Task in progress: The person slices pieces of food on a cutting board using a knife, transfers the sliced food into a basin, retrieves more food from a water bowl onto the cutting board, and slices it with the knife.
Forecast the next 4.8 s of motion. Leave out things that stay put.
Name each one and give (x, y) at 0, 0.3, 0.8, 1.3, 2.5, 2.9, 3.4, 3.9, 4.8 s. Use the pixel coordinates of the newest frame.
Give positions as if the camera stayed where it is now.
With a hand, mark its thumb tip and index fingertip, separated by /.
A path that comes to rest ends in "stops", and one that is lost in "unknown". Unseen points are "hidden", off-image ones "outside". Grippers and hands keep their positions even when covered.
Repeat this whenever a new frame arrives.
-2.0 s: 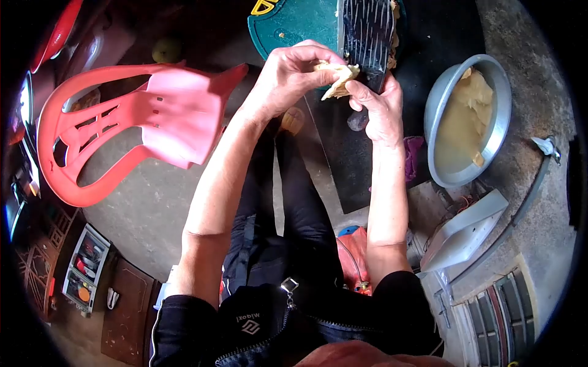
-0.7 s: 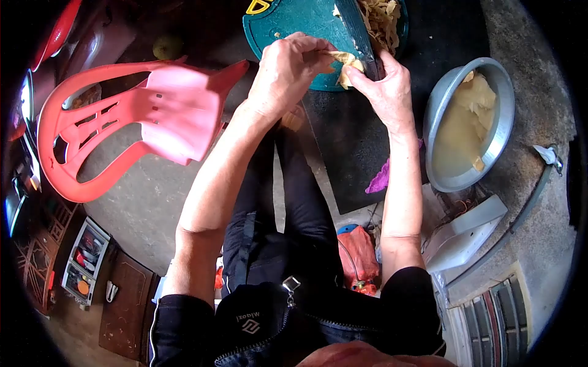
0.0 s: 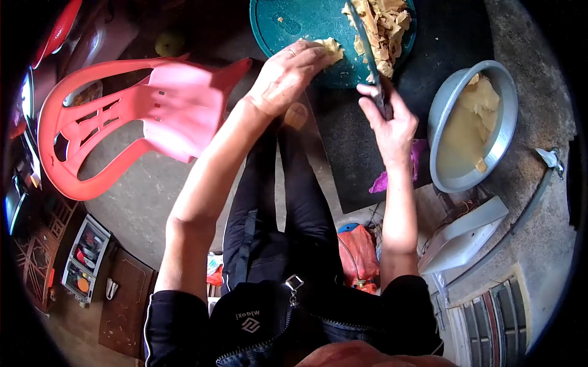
cleaver with dark ridged blade: (364, 44) (336, 80) (321, 59) (362, 82) (326, 67) (342, 69) (321, 67) (347, 56) (361, 43)
small bamboo shoot piece: (329, 50) (333, 46) (334, 39) (329, 46) (329, 40) (328, 42) (330, 49) (318, 48) (343, 54)
left hand: (313, 66)/(332, 54) (311, 69)/(323, 58) (308, 75)/(319, 63) (313, 71)/(323, 59) (305, 71)/(315, 60) (311, 70)/(321, 53) (303, 73)/(314, 60) (303, 75)/(311, 59) (319, 59)/(338, 50)
right hand: (361, 98)/(374, 75) (343, 124)/(355, 100) (320, 101)/(337, 71) (350, 127)/(369, 102) (326, 111)/(342, 80) (344, 114)/(362, 90) (323, 110)/(338, 83) (350, 105)/(362, 84) (374, 79)/(369, 66)

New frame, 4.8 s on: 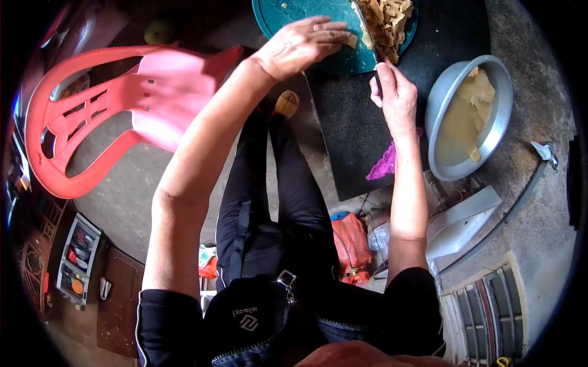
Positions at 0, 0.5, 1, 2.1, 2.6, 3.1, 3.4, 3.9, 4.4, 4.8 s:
cleaver with dark ridged blade: (366, 29) (353, 69) (365, 56) (332, 43) (358, 38) (320, 28) (337, 36) (357, 44) (332, 52) (333, 48)
small bamboo shoot piece: (347, 39) (329, 23) (329, 19) (334, 20) (334, 24) (337, 23) (343, 24) (333, 25) (337, 33) (339, 30)
left hand: (322, 44)/(342, 36) (319, 53)/(328, 41) (327, 49)/(335, 37) (316, 48)/(331, 36) (321, 45)/(334, 30) (317, 52)/(327, 38) (321, 46)/(334, 32) (321, 41)/(335, 29) (318, 48)/(333, 37) (318, 50)/(334, 37)
right hand: (378, 66)/(372, 53) (361, 109)/(373, 79) (380, 100)/(387, 78) (341, 84)/(355, 51) (368, 87)/(376, 68) (330, 69)/(342, 38) (351, 73)/(358, 52) (380, 79)/(362, 84) (344, 97)/(353, 72) (346, 90)/(354, 61)

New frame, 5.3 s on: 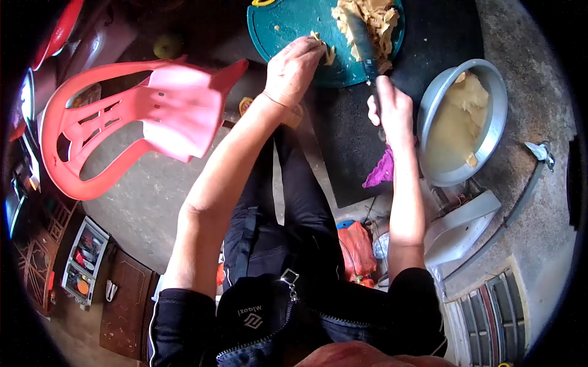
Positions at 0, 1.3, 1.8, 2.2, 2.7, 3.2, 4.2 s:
cleaver with dark ridged blade: (362, 44) (409, 75) (395, 41) (380, 31) hidden hidden (342, 21)
pile of bamboo shoot slices: (373, 28) (366, 26) (359, 18) (353, 13) hidden hidden hidden
left hand: (321, 57)/(325, 47) (375, 22)/outside (385, 39)/outside (388, 37)/outside unknown
right hand: (383, 75)/(367, 91) (403, 100)/(392, 105) (383, 58)/(369, 64) (367, 45)/(354, 53) unknown

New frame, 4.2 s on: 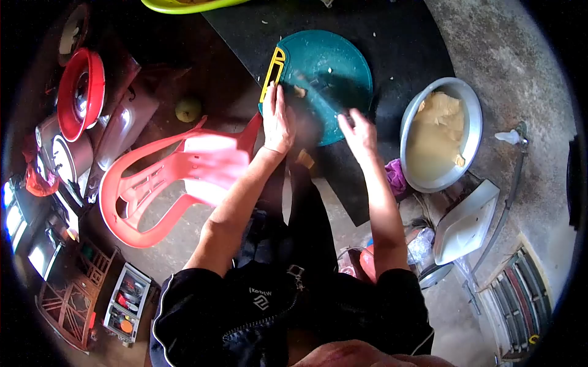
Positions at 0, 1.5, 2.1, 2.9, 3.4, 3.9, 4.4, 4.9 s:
cleaver with dark ridged blade: (322, 95) (330, 112) (304, 78) (343, 86) (353, 98) stops
large flat bamboo shoot piece: (436, 104) (436, 104) (436, 104) (436, 104) (436, 104) (436, 104) (432, 99) (447, 133)
long flat bamboo shoot piece: (454, 133) (454, 133) (454, 133) (454, 133) (454, 133) (441, 150) stops
left hand: (287, 108)/(280, 85) (299, 98)/(298, 79) (290, 78)/(289, 51) (369, 19)/(369, 12) (413, 141)/(416, 120) (421, 139)/(416, 129) (412, 106)/(422, 96) (447, 137)/(444, 127)
right hand: (342, 117)/(345, 114) (321, 135)/(318, 138) (295, 110)/(295, 114) (327, 116)/(335, 102) (425, 169)/(427, 162) (428, 150)/(423, 144) (428, 156)/(425, 152) (437, 161)/(431, 150)

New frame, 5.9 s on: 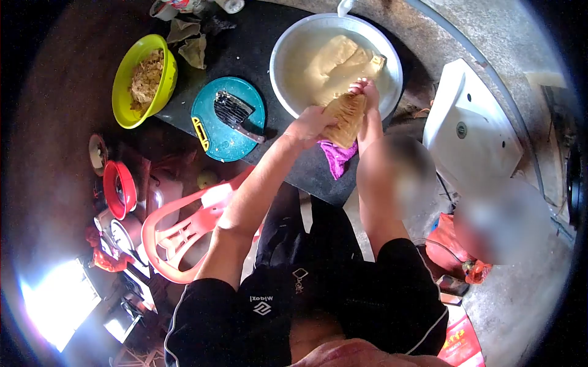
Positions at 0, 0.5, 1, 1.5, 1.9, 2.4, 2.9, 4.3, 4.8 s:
cleaver with dark ridged blade: (233, 110) (233, 110) (234, 109) (244, 104) (252, 113) (241, 112) (232, 124) (233, 112) (235, 107)
large flat bamboo shoot piece: (344, 119) (291, 103) (185, 146) (215, 99) (221, 101) (236, 124) stops
left hand: (339, 118)/(342, 116) (278, 99)/(282, 93) (176, 149)/(179, 140) (212, 107)/(205, 105) (224, 118)/(203, 106) (227, 134)/(213, 126) (221, 160)/(224, 161) (233, 124)/(232, 112) (234, 123)/(230, 112)
right hand: (362, 76)/(364, 80) (341, 84)/(346, 73) (252, 137)/(246, 120) (260, 140)/(260, 131) (258, 139)/(261, 130) (253, 136)/(252, 127) (243, 147)/(243, 133) (244, 130)/(236, 112) (243, 125)/(239, 108)

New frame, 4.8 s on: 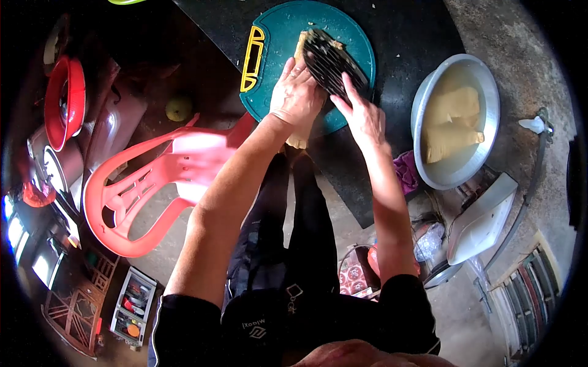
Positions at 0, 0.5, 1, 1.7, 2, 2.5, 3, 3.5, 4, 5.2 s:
cleaver with dark ridged blade: (334, 64) (335, 82) (325, 64) (325, 56) (335, 48) (301, 48) (322, 55) (325, 40) (341, 45) (312, 72)
large flat bamboo shoot piece: (310, 84) (310, 84) (310, 84) (310, 84) (310, 84) (310, 84) (310, 84) (310, 86) (310, 82) (291, 95)
left hand: (321, 87)/(328, 68) (321, 89)/(330, 70) (322, 88)/(325, 73) (323, 85)/(326, 69) (326, 83)/(327, 66) (317, 93)/(318, 74) (323, 87)/(326, 68) (330, 94)/(328, 62) (318, 105)/(335, 82) (312, 103)/(316, 91)
right hand: (333, 98)/(344, 72) (335, 116)/(349, 90) (326, 98)/(339, 71) (328, 89)/(338, 64) (340, 83)/(351, 61) (313, 81)/(324, 55) (324, 90)/(339, 65) (338, 70)/(346, 56) (354, 78)/(354, 67) (324, 103)/(330, 71)

